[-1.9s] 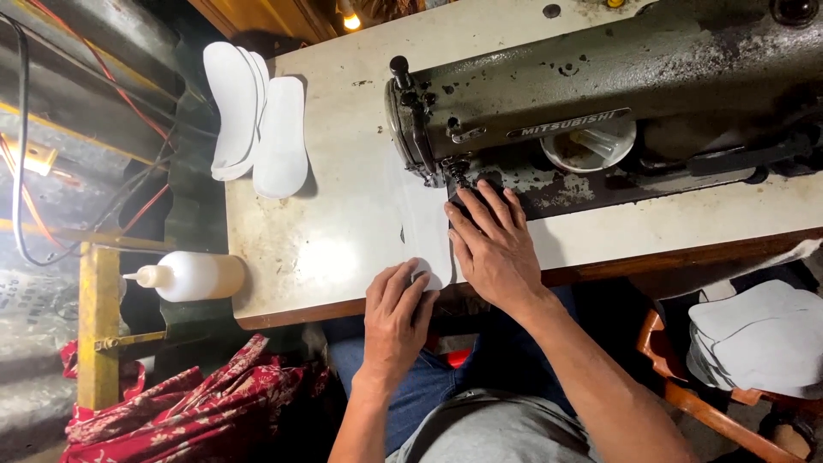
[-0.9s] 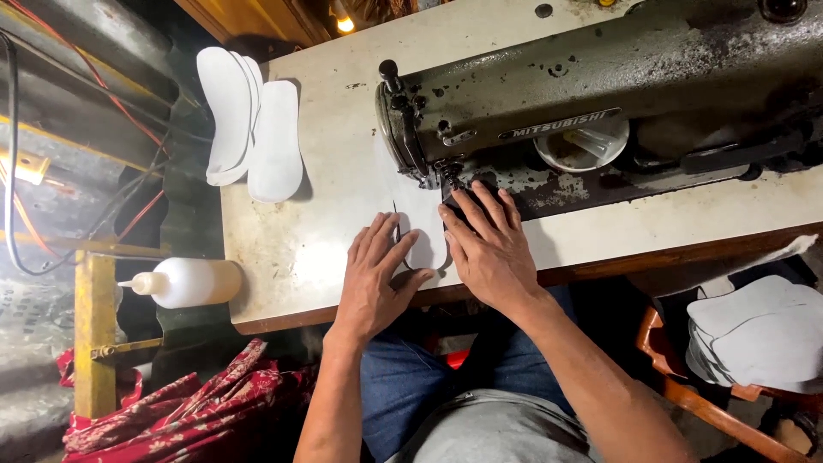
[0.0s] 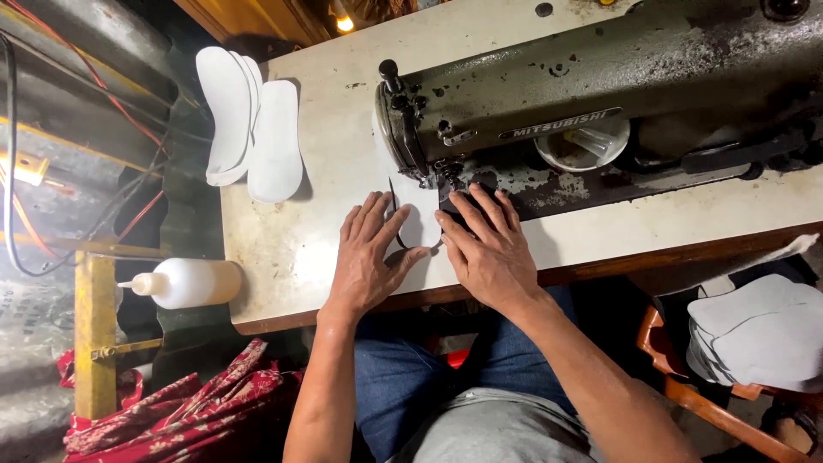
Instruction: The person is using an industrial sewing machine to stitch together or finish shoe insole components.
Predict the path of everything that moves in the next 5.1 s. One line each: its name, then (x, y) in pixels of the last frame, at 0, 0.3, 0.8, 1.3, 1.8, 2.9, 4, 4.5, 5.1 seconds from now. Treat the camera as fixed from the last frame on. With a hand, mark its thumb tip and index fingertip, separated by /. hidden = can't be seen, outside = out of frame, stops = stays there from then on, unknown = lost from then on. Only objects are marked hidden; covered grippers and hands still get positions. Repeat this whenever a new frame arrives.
white fabric insole: (413, 189) (412, 188) (412, 194) (382, 134) (377, 132) (360, 210) (418, 240) (427, 237) (425, 232)
white fabric insole: hidden hidden hidden hidden hidden hidden (780, 324) (780, 324) (784, 345)
left hand: (429, 251)/(409, 207) (430, 242)/(409, 198) (430, 230)/(410, 187) (430, 219)/(407, 179) (432, 212)/(406, 174) (435, 242)/(397, 207) (431, 318)/(426, 285) (446, 307)/(437, 280) (449, 295)/(434, 274)
right hand: (444, 236)/(437, 217) (440, 239)/(436, 216) (437, 239)/(436, 215) (431, 243)/(436, 208) (430, 244)/(435, 206) (436, 244)/(440, 214) (691, 313)/(709, 300) (693, 319)/(691, 321) (711, 314)/(709, 322)

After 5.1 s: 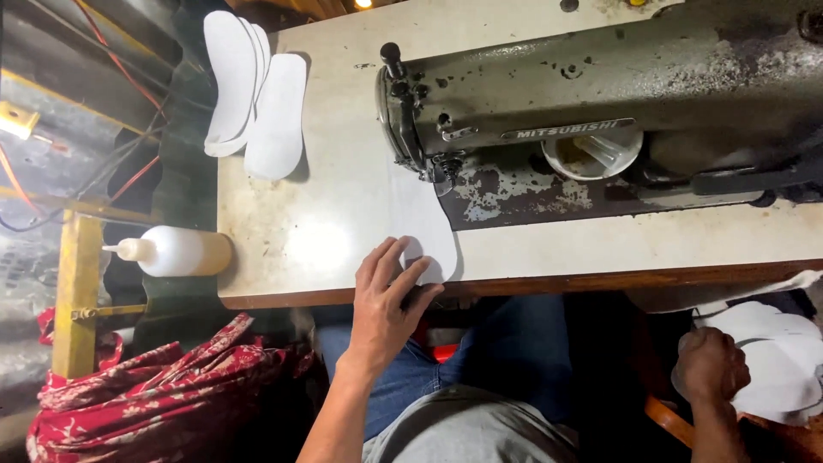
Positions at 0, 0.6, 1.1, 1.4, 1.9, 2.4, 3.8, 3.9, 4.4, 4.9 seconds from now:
white fabric insole: (422, 219) (416, 195) (406, 172) (399, 154) (397, 138) (397, 128) (375, 106) (370, 101) (347, 113) (370, 107)
white fabric insole: (774, 370) (673, 360) (556, 308) (447, 279) (445, 288) (435, 290) (421, 260) (419, 261) (421, 249) (414, 238)
left hand: (439, 285)/(426, 262) (421, 266)/(415, 242) (401, 251)/(404, 230) (404, 240)/(402, 221) (403, 230)/(409, 210) (403, 214)/(404, 192) (397, 186)/(401, 168) (395, 180)/(396, 163) (378, 176)/(337, 154) (359, 182)/(361, 171)
right hand: (704, 332)/(701, 340) (707, 367)/(708, 349) outside/(617, 400) (456, 361)/(454, 348) (477, 308)/(438, 285) (474, 286)/(432, 270) (439, 241)/(419, 231) (440, 240)/(417, 227) (459, 246)/(427, 224) (443, 265)/(419, 225)

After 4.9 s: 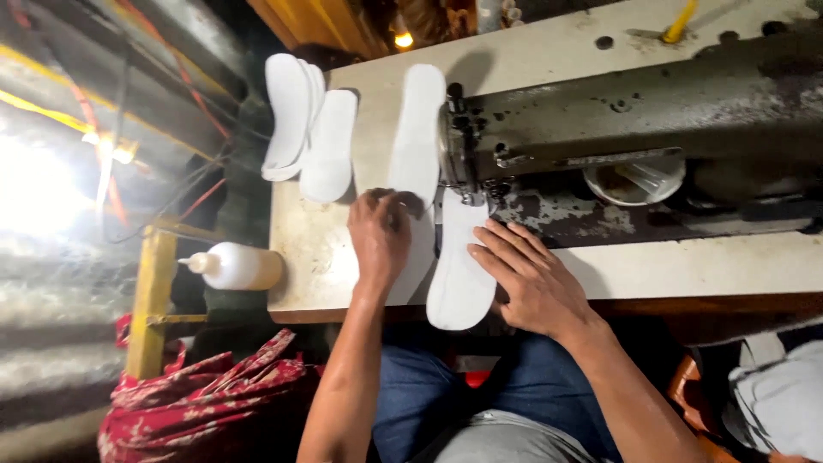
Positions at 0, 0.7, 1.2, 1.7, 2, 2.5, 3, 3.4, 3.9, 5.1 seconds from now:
white fabric insole: (417, 139) (410, 162) (346, 135) (353, 147) (331, 126) (292, 121) stops
white fabric insole: (462, 260) (463, 248) (466, 239) (464, 228) (465, 225) (469, 222) (466, 217) (459, 214) (436, 158) (414, 203)
white fabric insole: (331, 145) (331, 145) (331, 145) (328, 135) (326, 128) hidden hidden hidden hidden hidden
left hand: (407, 207)/(408, 197) (409, 222)/(383, 213) (325, 187)/(322, 193) (333, 191)/(291, 168) (307, 160)/(288, 146) (466, 254)/(457, 216) (467, 246)/(456, 199) (463, 237)/(452, 192) (469, 229)/(450, 188) (470, 243)/(441, 211)
right hand: (488, 286)/(467, 248) (492, 288)/(471, 250) (487, 289)/(474, 247) (477, 284)/(470, 246) (475, 277)/(470, 246) (477, 277)/(472, 242) (479, 270)/(483, 240) (470, 273)/(479, 232) (466, 275)/(477, 226) (472, 266)/(478, 222)

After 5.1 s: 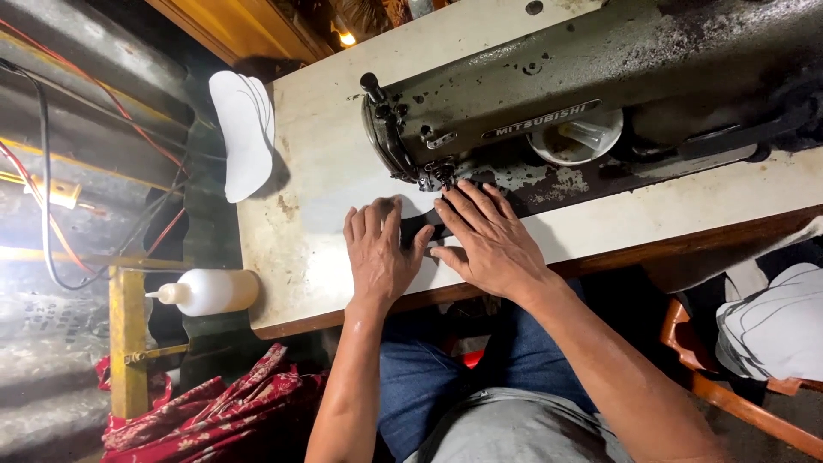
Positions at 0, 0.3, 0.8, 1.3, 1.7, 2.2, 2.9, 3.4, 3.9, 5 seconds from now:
white fabric insole: (370, 198) (388, 218) (421, 240) (429, 240) (430, 232) (426, 219) (428, 212) (437, 215) (436, 210) (433, 208)
left hand: (432, 229)/(400, 202) (433, 249)/(413, 219) (460, 312)/(451, 285) (471, 310)/(442, 264) (476, 304)/(444, 255) (475, 292)/(438, 243) (468, 276)/(438, 229) (460, 274)/(435, 226) (453, 261)/(423, 218) (449, 237)/(415, 194)
right hand: (434, 251)/(434, 207) (441, 243)/(437, 207) (452, 235)/(441, 204) (457, 232)/(443, 206) (458, 231)/(444, 211) (458, 233)/(444, 214) (463, 239)/(449, 218) (467, 240)/(451, 215) (470, 240)/(455, 219) (460, 235)/(443, 215)

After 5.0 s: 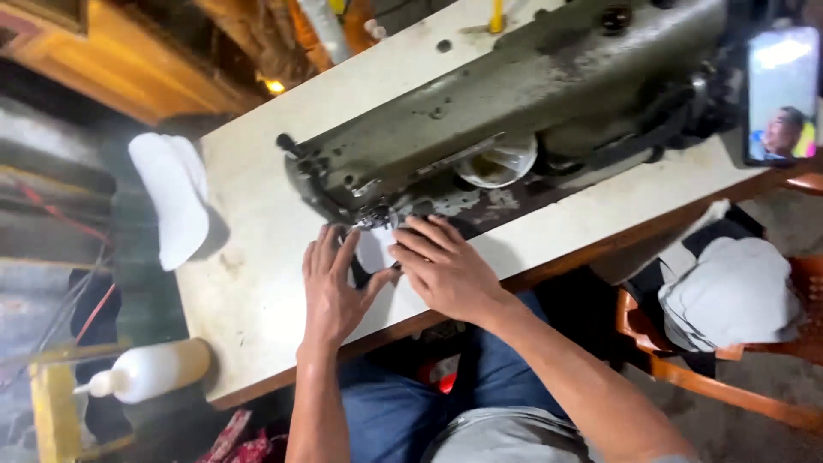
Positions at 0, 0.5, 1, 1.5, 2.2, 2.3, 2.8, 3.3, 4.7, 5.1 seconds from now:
white fabric insole: (375, 244) (362, 238) (358, 231) (307, 182) (309, 267) (308, 275) (363, 265) hidden (385, 263) (384, 266)
left hand: (396, 271)/(356, 233) (384, 259)/(350, 226) (376, 248)/(349, 216) (375, 246)/(345, 212) (380, 274)/(356, 259) (380, 276)/(360, 261) (387, 298)/(370, 274) unknown
right hand: (406, 267)/(387, 250) (387, 278)/(382, 249) (383, 285)/(379, 242) (378, 285)/(378, 238) (389, 286)/(381, 246) (390, 284)/(383, 241) (405, 283)/(397, 248) (422, 273)/(403, 247) (514, 359)/(512, 332) (674, 322)/(684, 308)

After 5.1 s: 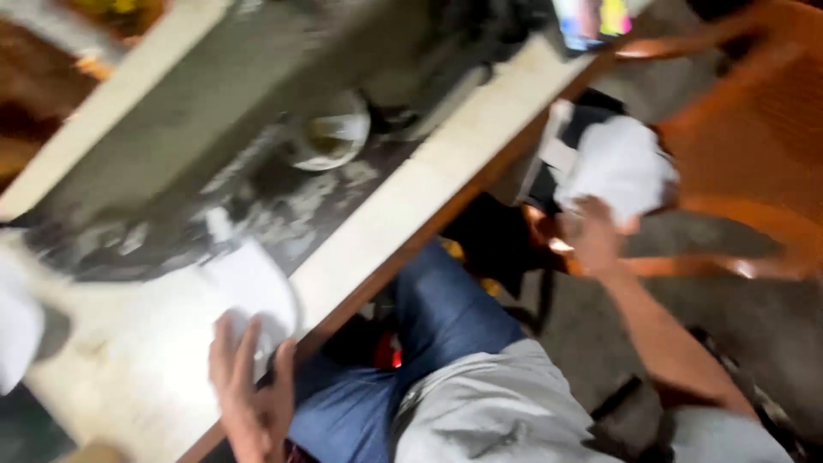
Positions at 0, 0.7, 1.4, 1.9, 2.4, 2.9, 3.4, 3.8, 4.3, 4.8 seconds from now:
white fabric insole: (251, 289) (228, 295) (241, 288) (229, 286) (218, 285) (206, 283) (134, 265) (104, 247) (93, 246) (83, 249)
white fabric insole: (617, 167) (609, 182) (606, 188) hidden (323, 374) (242, 423) (218, 449) (180, 424) (157, 440) (168, 437)
left hand: (289, 345)/(256, 325) (271, 343)/(238, 325) (269, 320)/(238, 308) unknown
right hand: (567, 221)/(571, 205) (593, 209)/(599, 204) (637, 179)/(632, 158) (472, 374)/(459, 360) (336, 402)/(304, 378) (331, 326)/(284, 332) (314, 333)/(284, 343) (306, 351)/(261, 341) (270, 323)/(243, 330) (272, 323)/(229, 326)

